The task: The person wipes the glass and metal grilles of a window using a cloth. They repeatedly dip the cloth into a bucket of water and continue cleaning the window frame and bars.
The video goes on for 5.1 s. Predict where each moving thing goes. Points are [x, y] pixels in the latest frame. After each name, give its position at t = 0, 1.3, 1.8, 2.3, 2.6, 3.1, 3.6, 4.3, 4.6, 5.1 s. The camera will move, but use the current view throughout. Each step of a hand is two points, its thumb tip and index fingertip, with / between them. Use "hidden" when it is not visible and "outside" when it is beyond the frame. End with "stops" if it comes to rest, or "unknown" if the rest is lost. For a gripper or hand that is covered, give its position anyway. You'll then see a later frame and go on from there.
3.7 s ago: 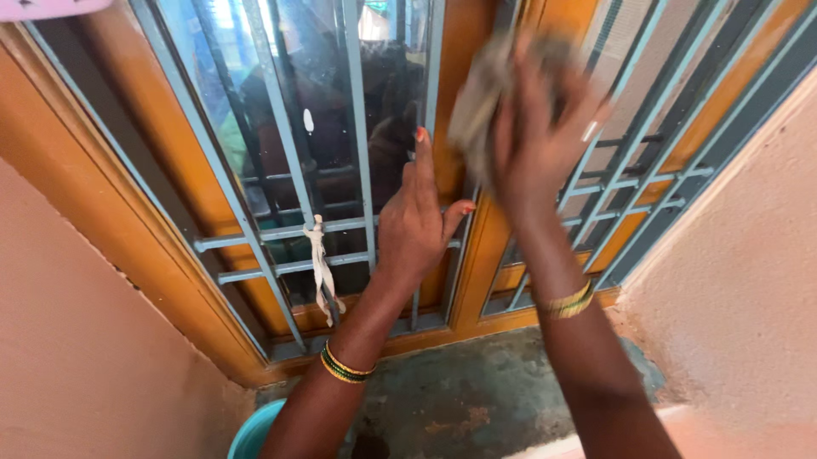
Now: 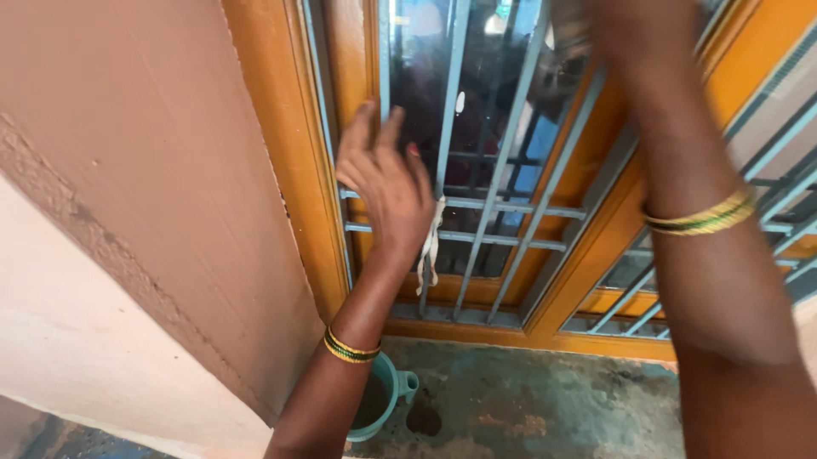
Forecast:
gray striped cleaning cloth: [568, 32] [453, 121] [449, 18] [444, 172] [530, 53] [503, 196] [521, 63] [500, 85] [491, 120] [628, 88]
left hand: [407, 148]/[399, 110] [371, 145]/[387, 127] [358, 159]/[388, 133] [367, 165]/[393, 133] [379, 164]/[402, 140] [378, 155]/[396, 135] [389, 148]/[399, 130] stops
right hand: outside/[599, 0] [446, 147]/[417, 107] [498, 12]/outside [414, 209]/[410, 190] [566, 55]/[562, 16] [482, 202]/[471, 176] [510, 91]/[497, 49] [504, 86]/[484, 65] [495, 141]/[471, 113] [596, 129]/[635, 97]

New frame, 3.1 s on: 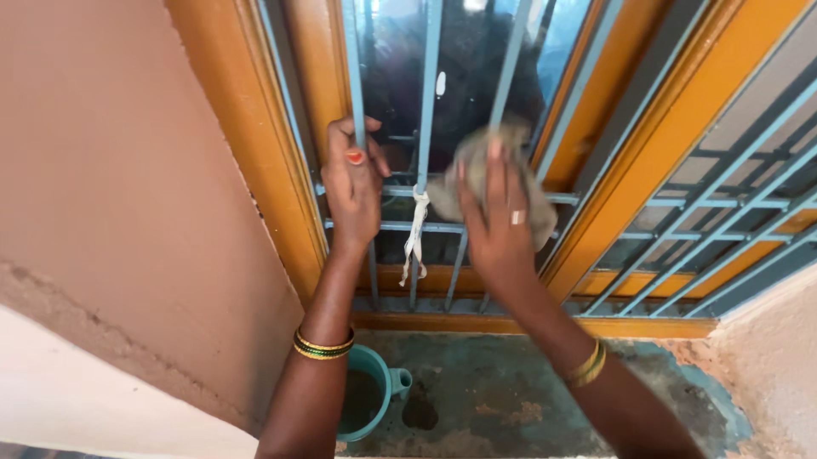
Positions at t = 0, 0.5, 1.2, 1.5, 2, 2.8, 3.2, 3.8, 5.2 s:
gray striped cleaning cloth: [492, 185] [506, 37] [484, 63] [475, 103] [625, 61] [582, 48] [546, 143] [566, 151] [450, 51]
left hand: [353, 148]/[372, 124] [366, 139]/[376, 118] [367, 144]/[369, 119] [366, 143]/[370, 118] [370, 143]/[370, 118] [374, 144]/[372, 118] [376, 141]/[373, 119] [382, 137]/[376, 115] [373, 139]/[367, 115]
right hand: [469, 193]/[456, 165] [494, 69]/[479, 23] [489, 64]/[465, 41] [480, 125]/[454, 95] [591, 108]/[634, 71] [582, 28]/outside [541, 146]/[565, 115] [554, 161]/[588, 141] [428, 68]/[462, 7]

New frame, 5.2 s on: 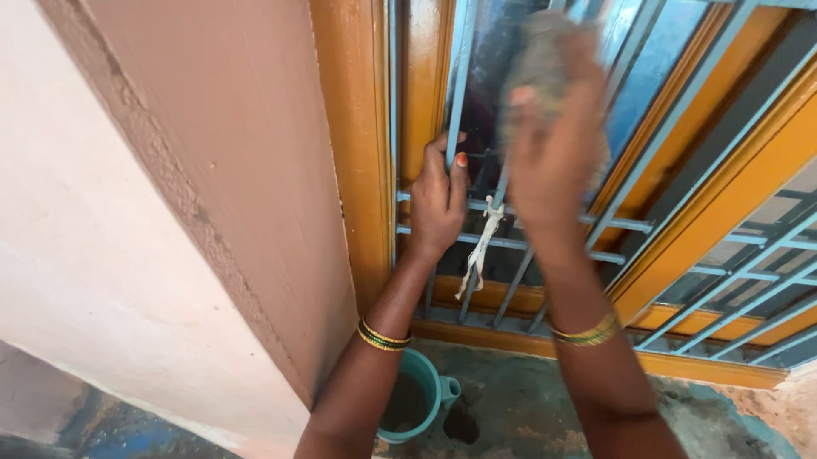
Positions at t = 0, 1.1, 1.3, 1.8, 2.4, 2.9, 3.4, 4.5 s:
gray striped cleaning cloth: [551, 83] [524, 168] [462, 148] [435, 116] [450, 87] [452, 184] [452, 235] [595, 244]
left hand: [459, 155]/[455, 133] [451, 157]/[447, 126] [415, 162]/[423, 124] [405, 177]/[402, 141] [399, 177]/[399, 148] [418, 194]/[403, 159] [445, 270]/[410, 236] [547, 324]/[532, 261]
right hand: [527, 96]/[569, 46] [497, 193]/[524, 163] [433, 168]/[468, 119] [436, 114]/[439, 85] [451, 76]/[467, 52] [425, 217]/[451, 177] [430, 287]/[431, 252] [617, 288]/[611, 265]

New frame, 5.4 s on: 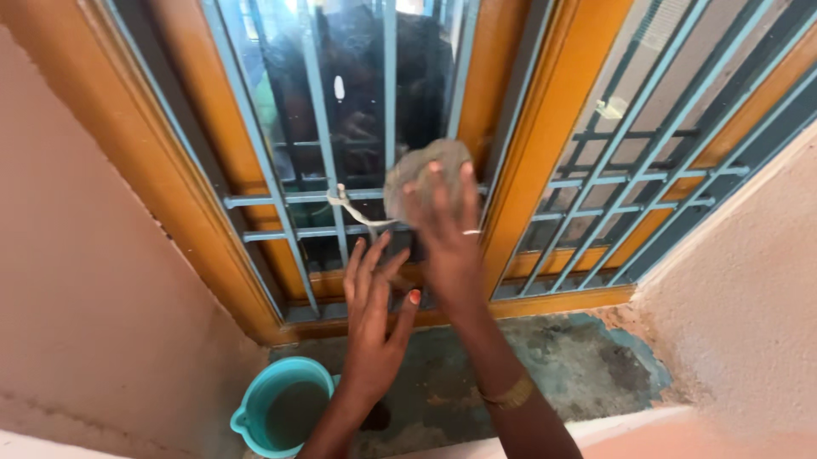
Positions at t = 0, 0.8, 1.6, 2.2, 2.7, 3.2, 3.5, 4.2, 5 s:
gray striped cleaning cloth: [428, 179] [467, 189] [456, 190] [362, 204] [350, 262] [291, 252] [257, 213] [216, 226] [243, 255]
left hand: [415, 294]/[407, 254] [422, 287]/[423, 264] [399, 296]/[402, 273] [373, 319]/[340, 259] [331, 331]/[327, 269] [300, 323]/[268, 274] [247, 327]/[203, 272] [205, 331]/[165, 291] [192, 335]/[175, 296]
right hand: [445, 229]/[407, 187] [443, 219]/[444, 185] [450, 231]/[434, 192] [362, 243]/[340, 220] [372, 283]/[347, 276] [289, 299]/[274, 277] [281, 236]/[238, 219] [221, 269]/[192, 243] [267, 290]/[234, 269]

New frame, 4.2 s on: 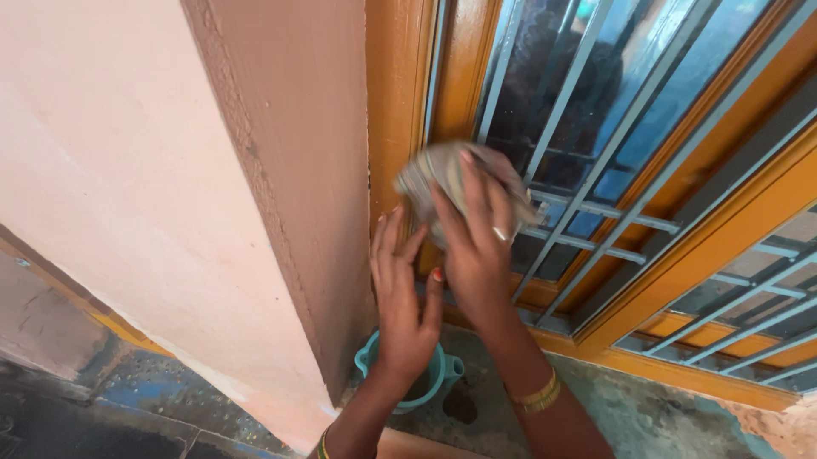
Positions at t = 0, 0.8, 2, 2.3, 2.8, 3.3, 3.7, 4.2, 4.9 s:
gray striped cleaning cloth: [460, 185] [449, 217] [469, 293] [504, 254] [511, 309] [533, 282] [545, 301] [540, 292] [577, 296]
left hand: [435, 269]/[421, 224] [424, 268]/[412, 232] [453, 266]/[448, 241] [478, 273]/[475, 253] [499, 285]/[503, 266] [534, 301]/[533, 282] [542, 309]/[541, 294] [551, 311]/[543, 288] [573, 327]/[568, 305]
right hand: [444, 222]/[440, 192] [454, 255]/[440, 227] [474, 322]/[457, 294] [499, 286]/[503, 253] [511, 339]/[510, 323] [523, 292]/[537, 278] [543, 318]/[553, 306] [517, 316]/[522, 298] [572, 320]/[580, 298]

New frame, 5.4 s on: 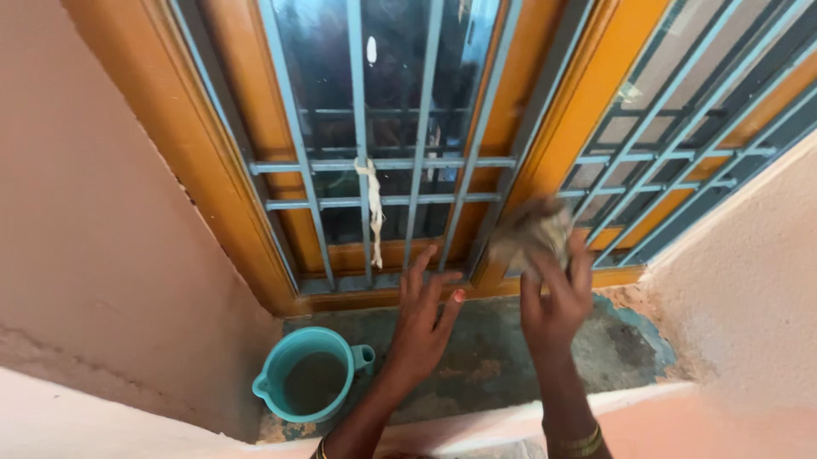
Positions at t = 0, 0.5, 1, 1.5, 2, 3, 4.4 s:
gray striped cleaning cloth: [532, 233] [488, 277] [535, 253] [612, 223] [570, 225] [564, 217] [584, 227]
left hand: [462, 295]/[458, 278] [493, 301]/[491, 287] [540, 296]/[531, 273] [544, 302]/[534, 281] [550, 304]/[543, 284] [531, 302]/[529, 289] [587, 268]/[586, 258]
right hand: [531, 266]/[531, 247] [494, 310]/[491, 297] [513, 276]/[539, 243] [600, 252]/[601, 223] [569, 241]/[568, 221] [564, 210]/[598, 199] [568, 237]/[587, 224]

